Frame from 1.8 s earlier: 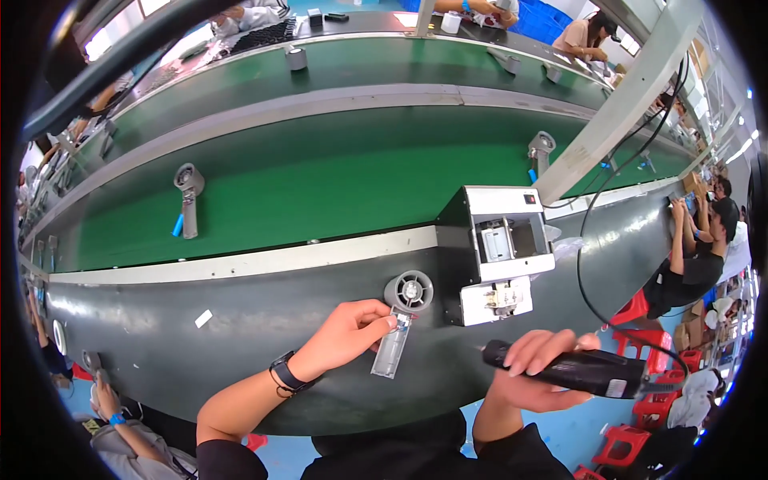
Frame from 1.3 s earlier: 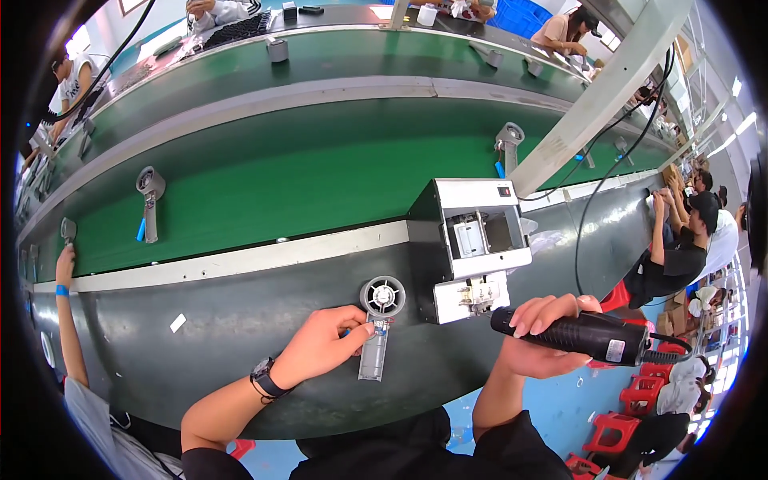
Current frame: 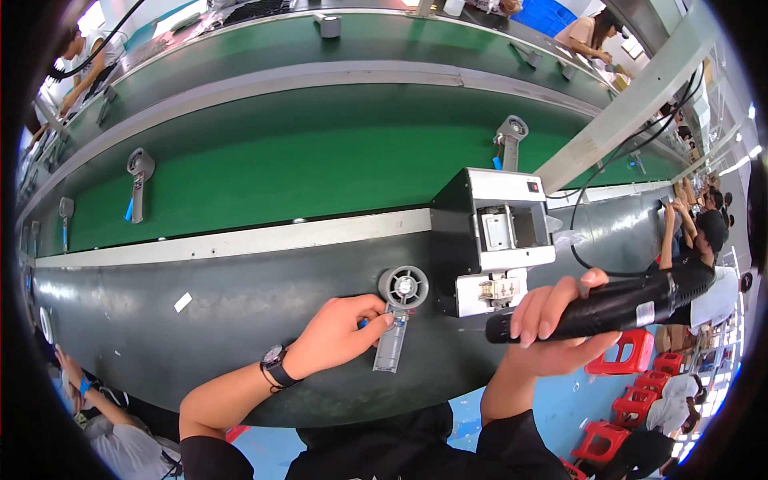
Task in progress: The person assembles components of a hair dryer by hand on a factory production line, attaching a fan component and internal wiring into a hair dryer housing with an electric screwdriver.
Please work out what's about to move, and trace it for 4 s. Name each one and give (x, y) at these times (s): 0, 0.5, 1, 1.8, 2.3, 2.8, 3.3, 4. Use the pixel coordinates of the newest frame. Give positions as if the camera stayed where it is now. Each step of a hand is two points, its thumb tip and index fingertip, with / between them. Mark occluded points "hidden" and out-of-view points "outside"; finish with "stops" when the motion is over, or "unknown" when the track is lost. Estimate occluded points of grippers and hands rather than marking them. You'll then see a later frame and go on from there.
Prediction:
black electric screwdriver: (588, 312) (495, 331) (492, 343) (479, 381) (517, 353) (487, 343) (429, 327) (387, 302)
grey fan housing with blue battery: (397, 313) (386, 322) (383, 322) (382, 326) (371, 301) (322, 162) (202, 180) (202, 180)
grey fan housing with blue battery: (510, 142) (510, 142) (510, 142) (510, 142) (510, 142) (510, 142) (436, 139) (450, 273)
left hand: (390, 321)/(386, 323) (387, 327)/(380, 326) (385, 327)/(379, 326) (383, 328)/(377, 326) (366, 297)/(365, 300) (288, 147)/(286, 140) (413, 145)/(405, 137) (351, 274)/(353, 268)
right hand: (622, 337)/(586, 274) (510, 367)/(492, 285) (499, 385)/(491, 296) (447, 413)/(452, 344) (521, 394)/(511, 318) (464, 378)/(446, 310) (412, 360)/(394, 302) (361, 321)/(360, 282)

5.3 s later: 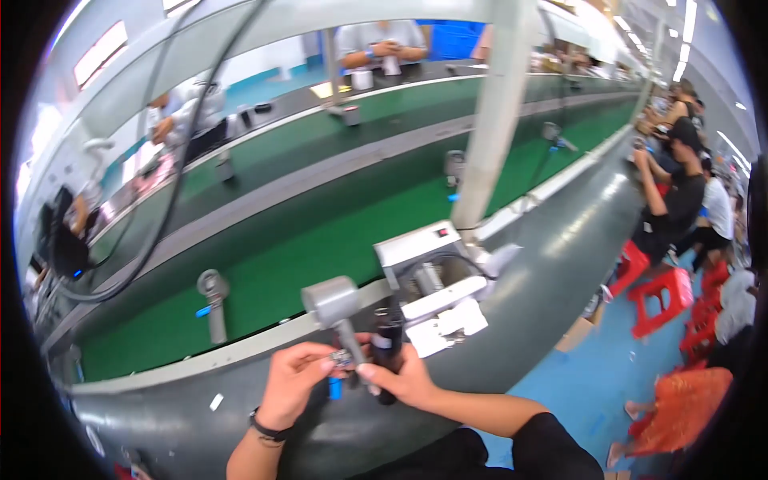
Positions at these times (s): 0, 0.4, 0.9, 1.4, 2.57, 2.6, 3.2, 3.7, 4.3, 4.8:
black electric screwdriver: (386, 350) (387, 359) (383, 363) (377, 362) (532, 332) (529, 331) (483, 272) (501, 320) (441, 388) (433, 387)
grey fan housing with blue battery: (341, 322) (326, 337) (321, 339) (318, 344) (365, 365) (365, 365) (368, 361) (358, 360) (348, 365) (344, 366)
left hand: (330, 363)/(335, 354) (323, 356)/(329, 350) (324, 358)/(328, 352) (331, 357)/(342, 344) (375, 373)/(373, 374) (375, 372)/(374, 373) (376, 371)/(375, 371) stops
right hand: (362, 370)/(356, 340) (361, 380)/(352, 347) (358, 385)/(348, 351) (357, 384)/(345, 358) (547, 353)/(536, 295) (545, 352)/(533, 294) (473, 294)/(452, 259) (528, 338)/(489, 290) (451, 422)/(430, 367) unknown

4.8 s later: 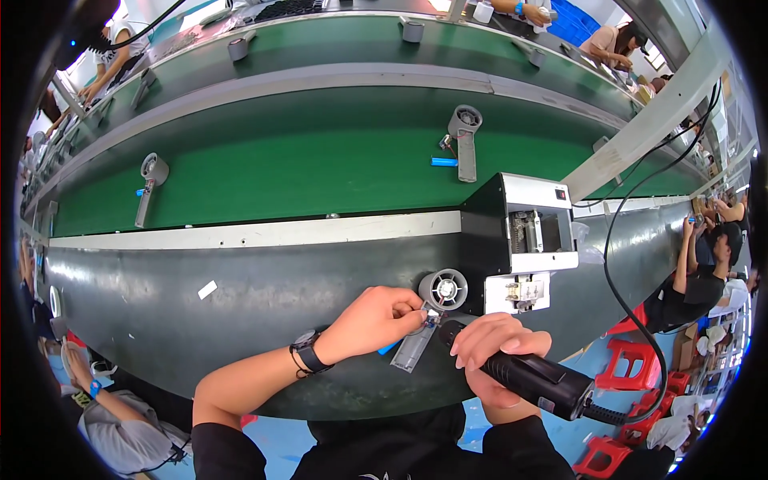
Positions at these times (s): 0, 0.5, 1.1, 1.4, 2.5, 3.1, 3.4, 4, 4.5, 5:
black electric screwdriver: (525, 369) (518, 366) (515, 364) (547, 340) (534, 320) (457, 302) (455, 305) (470, 301) (483, 299) (486, 302)
grey fan housing with blue battery: (431, 314) (421, 320) (411, 336) (431, 335) (374, 138) stops
grey fan housing with blue battery: (464, 139) (464, 139) (464, 139) (464, 139) (464, 139) (434, 212) (451, 249) (486, 240) stops
left hand: (421, 317)/(420, 317) (420, 322)/(417, 318) (416, 324)/(413, 320) (417, 322)/(414, 323) (371, 140)/(366, 128) (387, 229)/(387, 226) (404, 274)/(405, 253) (387, 251)/(398, 223) (408, 270)/(423, 260) (408, 268)/(418, 258)

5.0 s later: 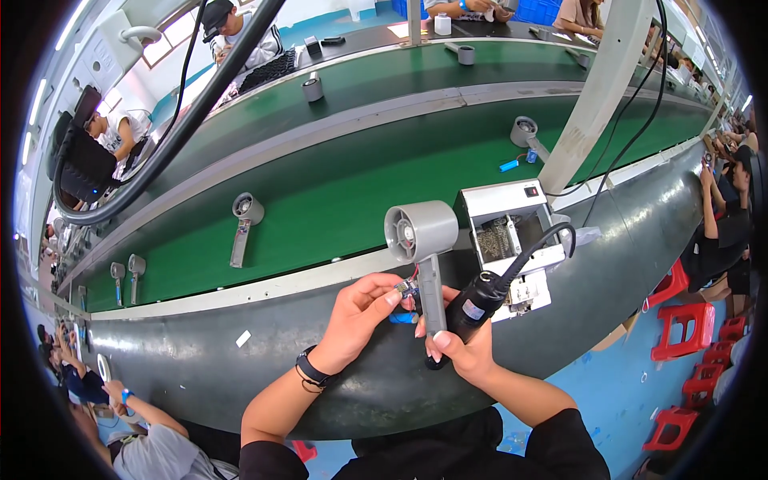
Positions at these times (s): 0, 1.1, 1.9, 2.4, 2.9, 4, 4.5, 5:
black electric screwdriver: (469, 314) (454, 321) (448, 326) (474, 323) (612, 323) (602, 307) (568, 251) (589, 265)
grey fan housing with blue battery: (427, 262) (401, 272) (396, 283) (375, 275) (425, 330) (425, 328) (428, 325) (432, 321)
left hand: (393, 295)/(404, 284) (383, 296)/(389, 284) (387, 296)/(399, 281) (371, 289)/(384, 277) (416, 337)/(413, 336) (416, 335)/(414, 335) (419, 333)/(416, 334) (423, 330)/(420, 330)
right hand: (436, 337)/(426, 292) (421, 343)/(414, 299) (419, 350)/(406, 308) (477, 341)/(441, 305) (632, 352)/(620, 285) (620, 340)/(598, 269) (560, 290)/(533, 223) (580, 295)/(567, 227)

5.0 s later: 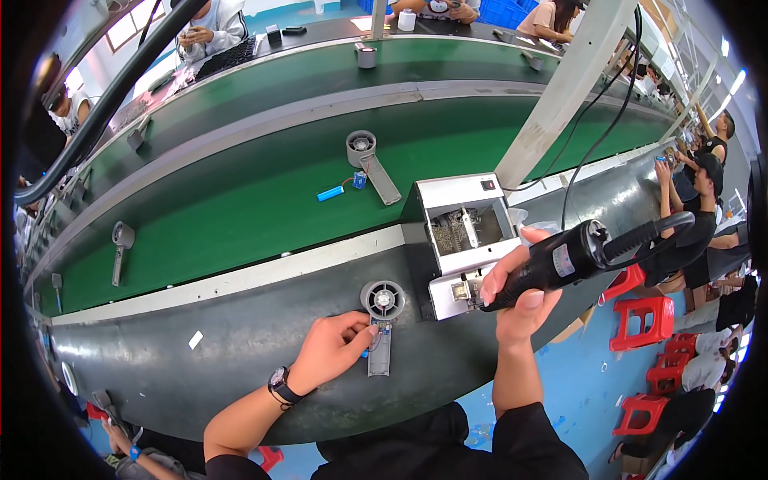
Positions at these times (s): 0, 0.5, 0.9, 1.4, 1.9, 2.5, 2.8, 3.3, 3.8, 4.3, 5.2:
black electric screwdriver: (550, 266) (550, 262) (550, 282) (490, 292) (479, 279) (479, 283) (476, 279) (493, 249) (481, 253) (431, 260) (434, 260)
grey fan housing with blue battery: (382, 323) (386, 317) (391, 311) (403, 301) (410, 292) (415, 285) (418, 280) (320, 198) (280, 187) stops
grey fan housing with blue battery: (370, 163) (370, 163) (370, 163) (370, 163) (370, 163) (370, 163) (370, 163) (370, 163) (370, 163) (432, 188) (487, 191)
left hand: (372, 331)/(370, 331) (377, 326)/(374, 326) (381, 321)/(378, 321) (394, 313)/(388, 313) (402, 305)/(395, 305) (406, 298)/(402, 299) (408, 293)/(403, 294) (287, 208)/(285, 210) (295, 199)/(287, 188) (349, 229)/(344, 221) (379, 256)/(369, 233)
right hand: (542, 300)/(525, 227) (551, 292)/(531, 227) (573, 307)/(538, 241) (489, 319)/(464, 262) (479, 305)/(456, 253) (471, 307)/(454, 264) (467, 303)/(452, 261) (508, 261)/(482, 232) (489, 269)/(454, 240) (417, 276)/(408, 254) (422, 271)/(404, 249)

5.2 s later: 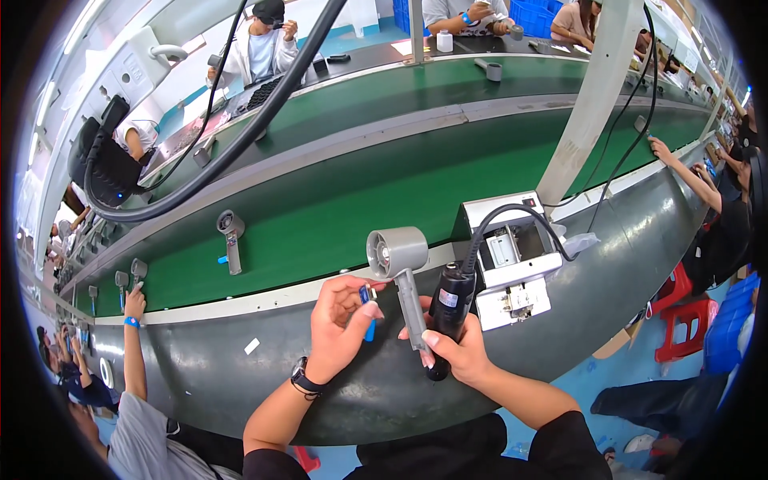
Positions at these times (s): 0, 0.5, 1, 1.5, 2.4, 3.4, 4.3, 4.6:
black electric screwdriver: (449, 318) (442, 319) (428, 327) (428, 328) (446, 323) (562, 247) (502, 342) (495, 338)
grey fan housing with blue battery: (404, 278) (399, 278) (377, 295) (377, 294) (358, 299) (419, 330) (419, 324) (418, 323)
left hand: (376, 310)/(364, 282) (380, 319)/(390, 311) (364, 313)/(375, 306) (367, 312)/(376, 309) (364, 308)/(371, 294) (414, 338)/(414, 335) (421, 332)/(418, 329) (425, 329)/(421, 326)
right hand: (426, 334)/(414, 301) (418, 338)/(413, 302) (404, 357)/(397, 317) (404, 354)/(397, 317) (424, 342)/(415, 312) (567, 273)/(535, 236) (500, 374)/(483, 310) (492, 370)/(476, 309)

